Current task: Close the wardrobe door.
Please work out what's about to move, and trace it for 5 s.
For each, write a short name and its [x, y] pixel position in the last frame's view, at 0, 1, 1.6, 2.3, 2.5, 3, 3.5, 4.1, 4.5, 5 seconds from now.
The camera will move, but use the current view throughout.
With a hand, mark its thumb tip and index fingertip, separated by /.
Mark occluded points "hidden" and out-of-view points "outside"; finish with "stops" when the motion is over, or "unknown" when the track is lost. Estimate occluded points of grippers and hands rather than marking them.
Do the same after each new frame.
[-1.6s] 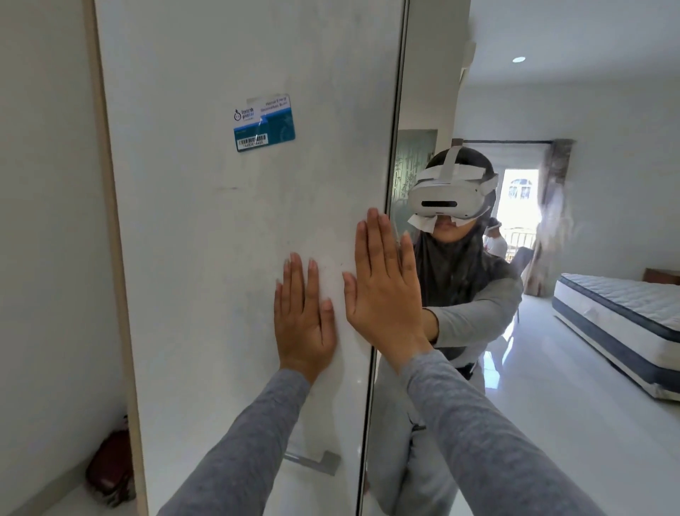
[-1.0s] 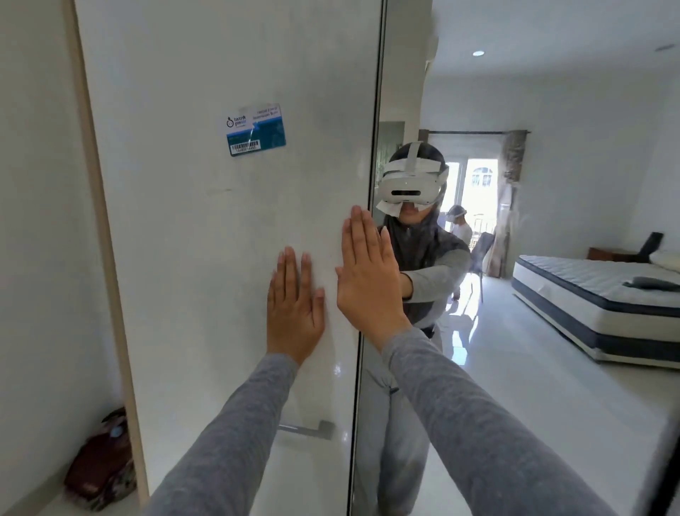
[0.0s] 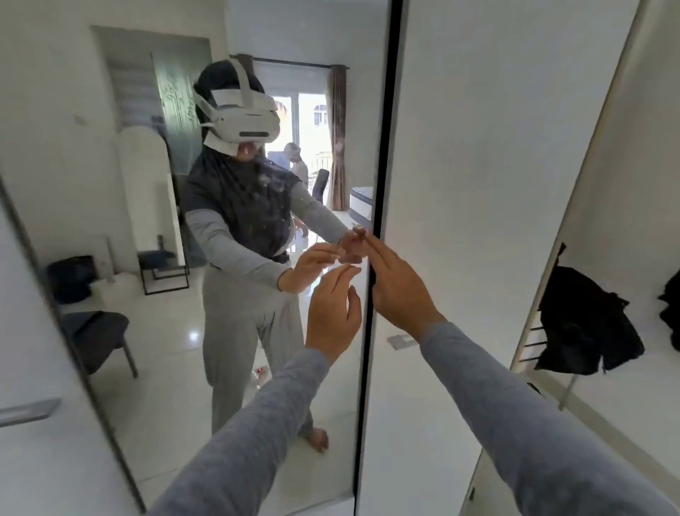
white wardrobe door: [478, 213] [488, 265] [570, 305] outside outside outside outside outside outside hidden
left hand: [352, 285]/[357, 269] [417, 376]/[423, 359] [548, 415]/[531, 377] outside outside outside outside [661, 331]/[650, 296] [461, 305]/[444, 272] outside
right hand: [373, 274]/[358, 239] [449, 354]/[440, 360] [572, 398]/[558, 364] outside outside outside outside outside [526, 309]/[522, 269] [72, 412]/[62, 351]

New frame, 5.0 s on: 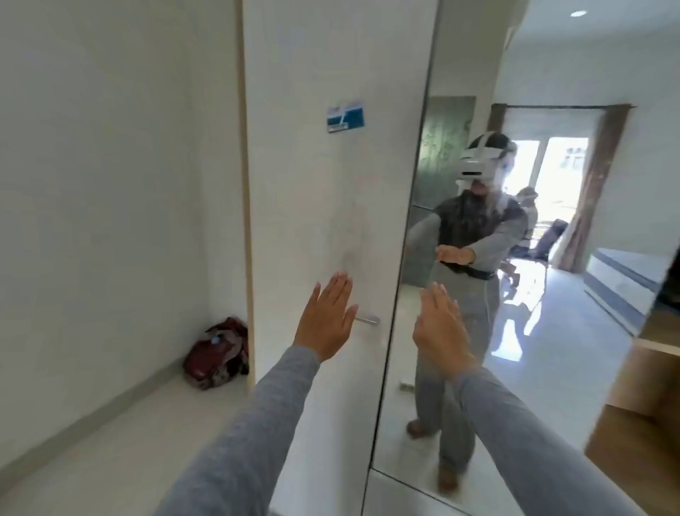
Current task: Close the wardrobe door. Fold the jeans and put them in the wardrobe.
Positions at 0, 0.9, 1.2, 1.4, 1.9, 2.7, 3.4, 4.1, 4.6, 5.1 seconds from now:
left hand: [357, 302]/[350, 274] outside outside outside outside outside outside outside unknown
right hand: [427, 314]/[426, 285] outside outside outside outside outside outside outside unknown

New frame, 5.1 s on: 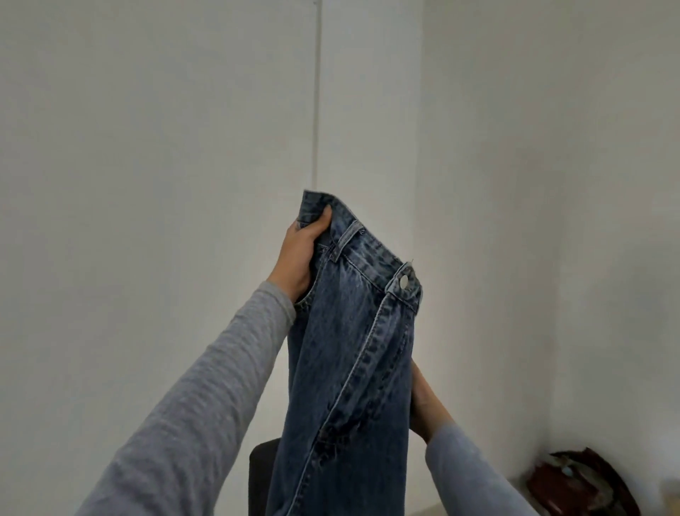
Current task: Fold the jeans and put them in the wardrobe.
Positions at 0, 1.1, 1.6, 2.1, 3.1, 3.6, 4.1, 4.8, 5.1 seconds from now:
blue jeans: [345, 383] [358, 392] [364, 328] [363, 343] [339, 375] [344, 409] [339, 408] [351, 459] [360, 506]
left hand: [333, 212]/[340, 213] [271, 229]/[272, 238] [297, 174]/[312, 166] [352, 203]/[363, 209] [324, 249]/[333, 250] [321, 298]/[314, 290] [333, 277]/[329, 285] [308, 313]/[310, 321] [278, 402]/[309, 452]
right hand: [385, 345]/[366, 351] [446, 239]/[437, 256] [432, 175]/[405, 177] [396, 214]/[394, 221] [366, 254]/[360, 265] [365, 241]/[368, 257] [394, 287]/[393, 296] [384, 363]/[384, 369] [375, 361]/[380, 367]

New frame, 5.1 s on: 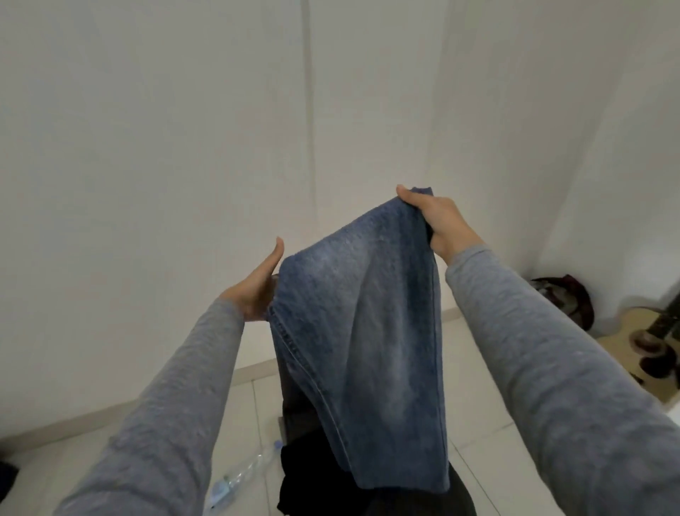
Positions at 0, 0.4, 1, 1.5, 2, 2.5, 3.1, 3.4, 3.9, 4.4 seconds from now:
blue jeans: [372, 325] [388, 336] [359, 350] [380, 356] [382, 343] [377, 337] [409, 356] [442, 357] [456, 330] [419, 337]
left hand: [280, 235]/[318, 282] [339, 301]/[339, 300] [318, 216]/[321, 226] [327, 279]/[322, 286] [338, 243]/[338, 254] [330, 246]/[323, 252] [373, 297]/[377, 272] [412, 290]/[409, 282] [438, 259]/[439, 262] [422, 286]/[430, 270]
right hand: [392, 188]/[396, 198] [417, 207]/[423, 208] [430, 248]/[430, 259] [419, 263]/[422, 273] [438, 268]/[446, 267] [445, 255]/[459, 260] [461, 310]/[471, 293] [492, 315]/[511, 310] [537, 302]/[544, 312] [493, 323]/[501, 309]

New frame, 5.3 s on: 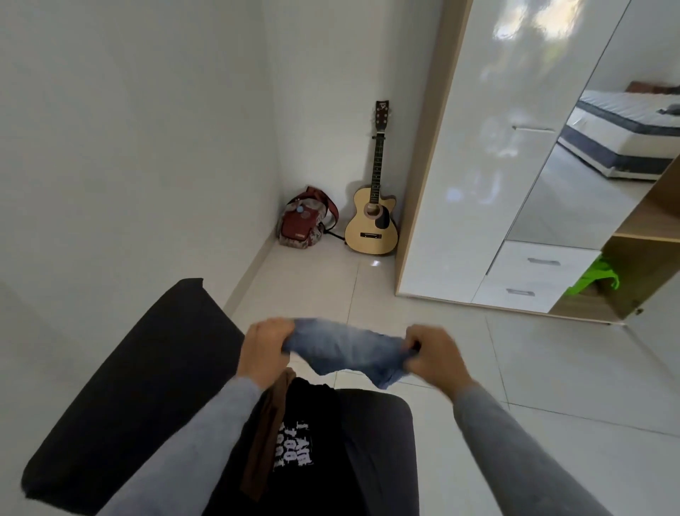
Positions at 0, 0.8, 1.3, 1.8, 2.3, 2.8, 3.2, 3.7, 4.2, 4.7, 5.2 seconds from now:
blue jeans: [345, 348] [349, 415] [351, 414] [351, 423] [351, 419] [349, 421] [351, 391] [367, 292] [472, 193] outside outside
left hand: [277, 359]/[292, 343] [300, 404]/[300, 396] [323, 371]/[316, 364] [334, 388]/[327, 375] [331, 402]/[302, 395] [329, 402]/[322, 396] [321, 380]/[317, 385] [336, 297]/[333, 296] [409, 202]/[411, 206] [662, 138]/[649, 154] outside
right hand: [411, 365]/[412, 363] [396, 408]/[395, 398] [380, 375]/[383, 365] [367, 393]/[374, 381] [374, 407]/[390, 405] [368, 405]/[374, 412] [365, 374]/[368, 370] [383, 274]/[388, 264] [525, 151]/[534, 118] outside outside

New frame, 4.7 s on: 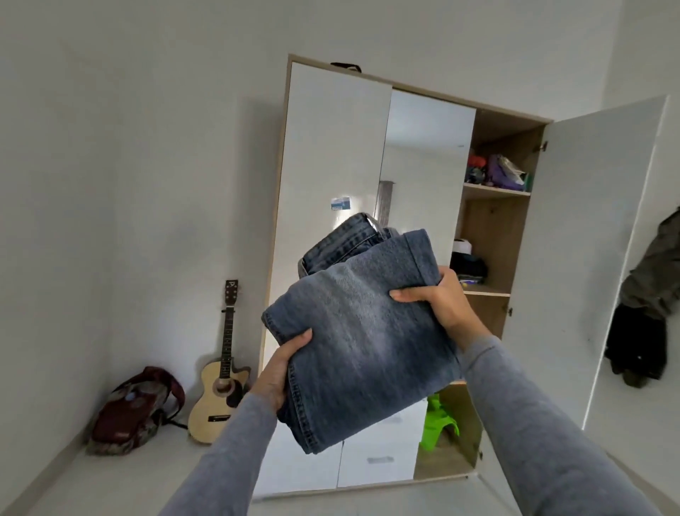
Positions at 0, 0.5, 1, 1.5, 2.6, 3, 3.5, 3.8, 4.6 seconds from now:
blue jeans: [359, 335] [436, 322] [424, 300] [455, 310] [473, 339] [455, 350] [445, 359] [442, 361] [428, 350]
left hand: [317, 331]/[328, 339] [404, 305]/[403, 308] [403, 282]/[403, 285] [437, 294]/[439, 298] [459, 326]/[454, 332] [441, 342]/[438, 347] [453, 366]/[445, 365] [450, 372]/[442, 370] [431, 355]/[425, 359]
right hand: [391, 300]/[394, 280] [469, 297]/[472, 290] [448, 286]/[454, 284] [474, 299]/[480, 300] [483, 329]/[485, 331] [465, 341]/[466, 343] [454, 366]/[451, 364] [451, 368]/[447, 369] [435, 355]/[432, 357]

